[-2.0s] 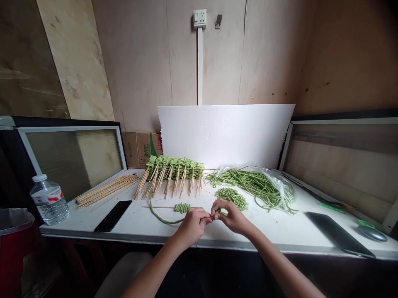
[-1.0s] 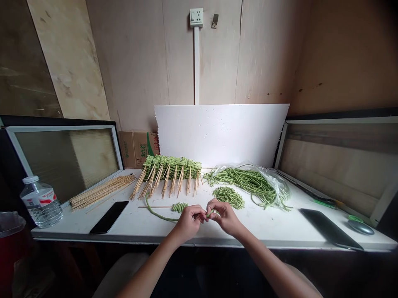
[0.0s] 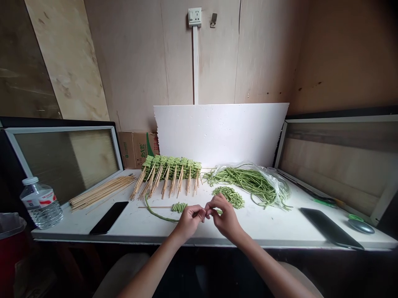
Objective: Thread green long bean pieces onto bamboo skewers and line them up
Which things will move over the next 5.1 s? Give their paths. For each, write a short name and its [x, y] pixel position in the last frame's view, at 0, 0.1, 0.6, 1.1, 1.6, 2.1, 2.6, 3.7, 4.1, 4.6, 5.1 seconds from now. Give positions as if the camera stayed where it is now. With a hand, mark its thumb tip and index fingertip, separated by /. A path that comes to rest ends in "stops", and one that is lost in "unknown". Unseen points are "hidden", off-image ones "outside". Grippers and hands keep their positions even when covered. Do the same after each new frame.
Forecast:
short green bean piece: [217, 211] [217, 211] [224, 201] [222, 210] hidden hidden hidden hidden hidden hidden hidden
left hand: [208, 208]/[207, 221] [208, 208]/[207, 220] [204, 205]/[209, 207] [205, 208]/[207, 208] [207, 211]/[205, 205] [206, 211]/[206, 210] [204, 210]/[208, 213] [201, 206]/[204, 207] [200, 208]/[206, 204] [204, 212]/[206, 210] [205, 212]/[209, 215]
right hand: [212, 208]/[206, 214] [210, 208]/[206, 214] [220, 195]/[217, 195] [217, 207]/[220, 209] [211, 209]/[209, 202] [208, 211]/[207, 210] [209, 208]/[207, 211] [215, 209]/[216, 210] [217, 204]/[218, 207] [209, 207]/[208, 209] [207, 211]/[207, 213]

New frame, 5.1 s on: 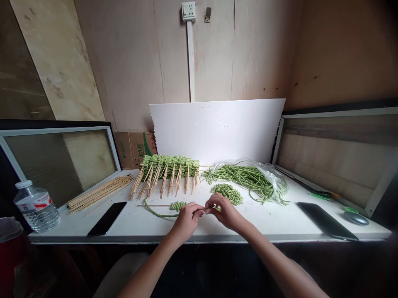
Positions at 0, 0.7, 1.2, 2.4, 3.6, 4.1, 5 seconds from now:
short green bean piece: [215, 209] [223, 202] [220, 207] hidden hidden hidden hidden
right hand: [205, 209]/[205, 211] [216, 201]/[215, 203] [215, 205]/[217, 207] [205, 209]/[205, 209] [211, 204]/[213, 204] [215, 198]/[217, 204] [204, 210]/[206, 208]

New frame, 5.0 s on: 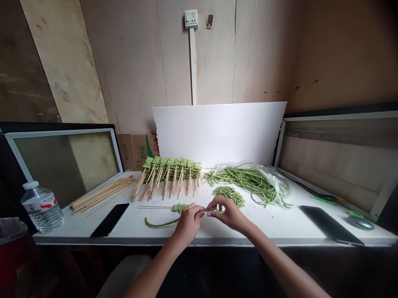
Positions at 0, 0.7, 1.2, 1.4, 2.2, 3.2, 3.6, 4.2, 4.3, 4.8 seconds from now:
long green bean: [173, 222] [174, 218] [172, 218] [173, 220] [184, 245] [167, 217] [180, 214] [200, 206] [200, 208] [171, 217]
short green bean piece: hidden hidden hidden hidden hidden [214, 206] [222, 210] hidden hidden hidden
left hand: [202, 211]/[208, 211] [199, 213]/[209, 217] [200, 207]/[204, 209] [198, 207]/[206, 208] [202, 210]/[205, 209] [193, 207]/[202, 210] [194, 207]/[201, 207] [198, 207]/[206, 200] [200, 208]/[207, 200] [199, 204]/[204, 202]
right hand: [207, 213]/[208, 211] [209, 213]/[210, 216] [220, 207]/[221, 209] [220, 203]/[220, 207] [207, 210]/[206, 208] [210, 205]/[208, 206] [217, 206]/[220, 208] [205, 209]/[203, 206] [204, 210]/[201, 206] [207, 208]/[206, 205]

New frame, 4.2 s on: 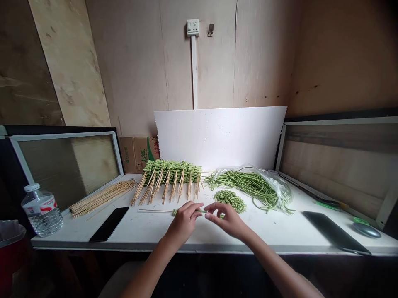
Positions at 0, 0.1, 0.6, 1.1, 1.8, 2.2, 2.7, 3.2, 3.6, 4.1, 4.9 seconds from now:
long green bean: [200, 211] [201, 213] [171, 222] [174, 215] [171, 216] [172, 219] [198, 212] [203, 217] [192, 216] [195, 215] [201, 215]
left hand: [198, 212]/[206, 204] [201, 213]/[207, 205] [200, 208]/[205, 207] [198, 210]/[204, 217] [197, 209]/[200, 211] [196, 210]/[204, 208] [201, 213]/[205, 210] [204, 216]/[208, 220] [199, 211]/[202, 215] [197, 211]/[202, 211] [202, 216]/[205, 208]
right hand: [206, 213]/[204, 211] [204, 215]/[202, 211] [207, 212]/[207, 209] [210, 212]/[210, 219] [216, 213]/[219, 214] [215, 205]/[216, 210] [210, 209]/[209, 208] [208, 214]/[207, 218] [210, 214]/[209, 216] [220, 210]/[221, 213] [208, 213]/[207, 214]

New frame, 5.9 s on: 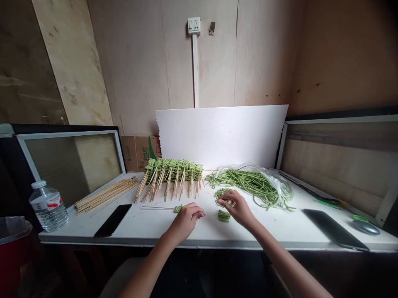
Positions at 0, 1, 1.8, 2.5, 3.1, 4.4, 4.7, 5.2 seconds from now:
short green bean piece: hidden hidden [216, 214] [218, 209] [223, 208] hidden hidden hidden
short green bean piece: hidden hidden hidden hidden hidden hidden [214, 208] [223, 201]
left hand: [201, 213]/[206, 217] [202, 213]/[207, 200] [202, 215]/[204, 224] [203, 213]/[207, 220] [199, 205]/[202, 212] [204, 209]/[205, 209] [205, 212]/[208, 218] [200, 203]/[202, 206]
right hand: [217, 200]/[218, 202] [209, 215]/[209, 214] [207, 214]/[208, 216] [213, 210]/[213, 212] [216, 204]/[219, 209] [208, 207]/[209, 207] [208, 210]/[207, 213] [215, 200]/[217, 203]

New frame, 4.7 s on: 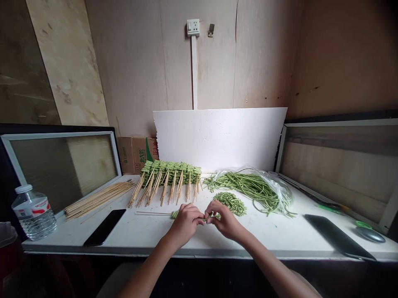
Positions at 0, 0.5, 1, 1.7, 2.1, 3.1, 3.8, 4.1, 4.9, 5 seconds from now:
bamboo skewer with bean pieces: [174, 214] [174, 214] [174, 214] [174, 214] [176, 215] [191, 193] [200, 194] stops
short green bean piece: [213, 215] [222, 207] [221, 215] hidden hidden hidden hidden hidden hidden hidden
left hand: [203, 219]/[207, 225] [198, 210]/[200, 212] [200, 209]/[200, 212] [204, 211]/[201, 209] [169, 214]/[172, 210] [171, 195]/[173, 197] [179, 198]/[181, 199] stops
right hand: [206, 218]/[206, 220] [214, 206]/[216, 209] [214, 209]/[218, 216] [205, 215]/[204, 211] [210, 206]/[210, 206] [228, 189]/[224, 191] [226, 188]/[219, 190] stops

